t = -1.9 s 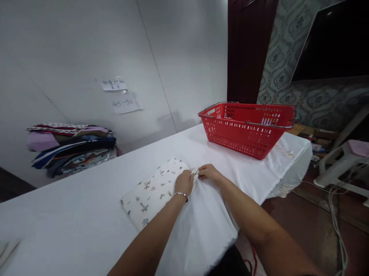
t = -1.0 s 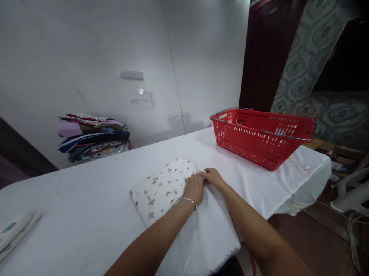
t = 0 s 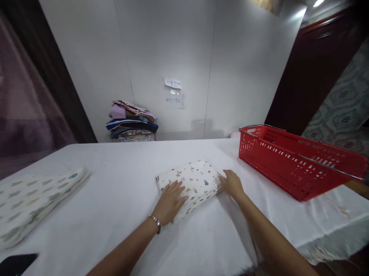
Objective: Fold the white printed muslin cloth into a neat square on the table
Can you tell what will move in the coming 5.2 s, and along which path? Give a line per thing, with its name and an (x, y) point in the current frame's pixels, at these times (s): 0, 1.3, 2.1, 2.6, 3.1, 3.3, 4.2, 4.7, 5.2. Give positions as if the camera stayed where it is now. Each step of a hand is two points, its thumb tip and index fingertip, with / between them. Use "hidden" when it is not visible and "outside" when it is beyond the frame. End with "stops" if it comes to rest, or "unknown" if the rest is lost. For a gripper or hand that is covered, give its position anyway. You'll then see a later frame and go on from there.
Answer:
white muslin cloth with small animal and plant print: (190, 185) (187, 189) (190, 187) (181, 183) (180, 183) (180, 182) (179, 188) stops
left hand: (186, 198)/(186, 188) (178, 181)/(170, 174) (168, 181)/(156, 176) (161, 172)/(154, 165) (158, 191)/(159, 185) (156, 189)/(158, 185) (152, 197)/(156, 196) (149, 201)/(156, 196) (151, 201)/(156, 198)
right hand: (219, 176)/(220, 172) (195, 170)/(198, 163) unknown

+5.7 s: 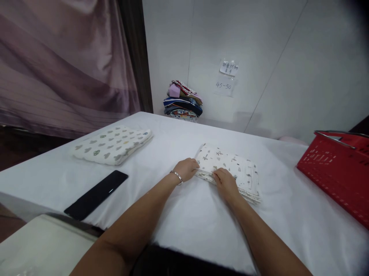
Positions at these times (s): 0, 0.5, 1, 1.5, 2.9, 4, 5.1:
left hand: (196, 170)/(199, 171) (196, 170)/(198, 171) (196, 169)/(197, 170) (195, 169)/(198, 170) (197, 171)/(199, 173) (199, 172)/(206, 175) (205, 172)/(206, 173)
right hand: (214, 174)/(212, 177) (214, 174)/(212, 177) (213, 175)/(211, 176) (210, 175)/(209, 174) (210, 177)/(208, 177) (237, 188)/(231, 183) (261, 192)/(255, 196)

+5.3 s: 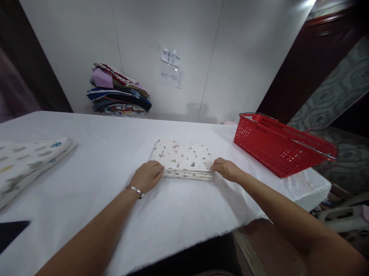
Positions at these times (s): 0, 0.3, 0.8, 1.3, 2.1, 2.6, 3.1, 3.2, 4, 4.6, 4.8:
left hand: (162, 171)/(164, 171) (163, 171)/(165, 171) (163, 171)/(165, 172) (162, 171)/(164, 171) (162, 171)/(165, 170) (162, 171)/(164, 171) (160, 172)/(162, 171) (160, 173)/(162, 171) (175, 173)/(176, 176) (186, 172)/(184, 176) (185, 174)/(183, 177)
right hand: (215, 169)/(210, 173) (216, 174)/(212, 176) (214, 173)/(215, 177) (216, 171)/(216, 173) (216, 175)/(218, 177) (216, 178)/(217, 179) (215, 178)/(217, 180) (216, 178)/(216, 181) (216, 180)/(216, 182) (215, 180)/(214, 180) (215, 179)/(213, 180)

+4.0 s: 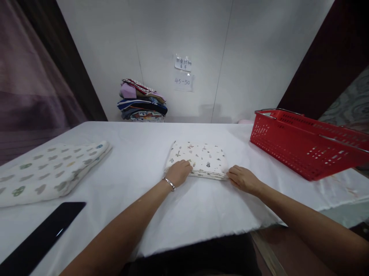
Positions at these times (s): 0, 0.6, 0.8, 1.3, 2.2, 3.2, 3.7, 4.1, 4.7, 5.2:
left hand: (190, 170)/(191, 173) (200, 170)/(199, 173) (199, 171)/(198, 175) (196, 168)/(198, 160) (197, 170)/(196, 163) unknown
right hand: (231, 178)/(231, 180) (230, 178)/(228, 179) (229, 177)/(228, 178) (230, 178)/(227, 178) (203, 164)/(204, 157) (208, 155)/(212, 149) (215, 154)/(217, 148) (217, 162)/(219, 154) (210, 166)/(208, 157) (208, 178)/(200, 171)

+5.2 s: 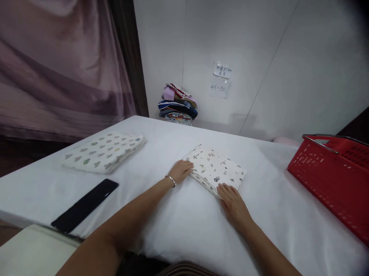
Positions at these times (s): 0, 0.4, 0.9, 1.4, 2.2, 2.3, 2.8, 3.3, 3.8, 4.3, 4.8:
left hand: (192, 170)/(196, 168) (198, 174)/(203, 174) (197, 176)/(201, 176) (201, 177)/(202, 176) (200, 177)/(200, 178) (200, 176)/(200, 177) (202, 177)/(206, 175) (203, 179)/(203, 180) (201, 180)/(202, 180) (188, 171)/(189, 171) (179, 166)/(186, 166)
right hand: (223, 199)/(216, 188) (222, 196)/(216, 187) (217, 189)/(213, 188) (216, 187)/(213, 186) (216, 189)/(213, 187) (216, 189)/(213, 186) (219, 188)/(213, 184) (217, 191)/(213, 187) (216, 195)/(211, 189) stops

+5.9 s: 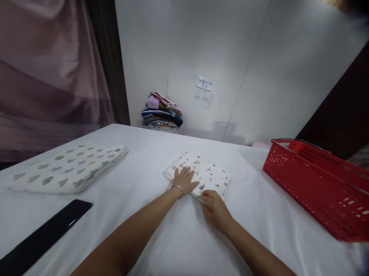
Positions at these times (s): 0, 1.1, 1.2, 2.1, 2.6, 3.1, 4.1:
left hand: (198, 181)/(194, 171) (187, 173)/(183, 164) (186, 173)/(183, 164) (196, 177)/(191, 168) (188, 170)/(184, 161) stops
right hand: (204, 201)/(198, 196) (204, 173)/(209, 166) (208, 174)/(214, 168) (196, 181)/(201, 171) unknown

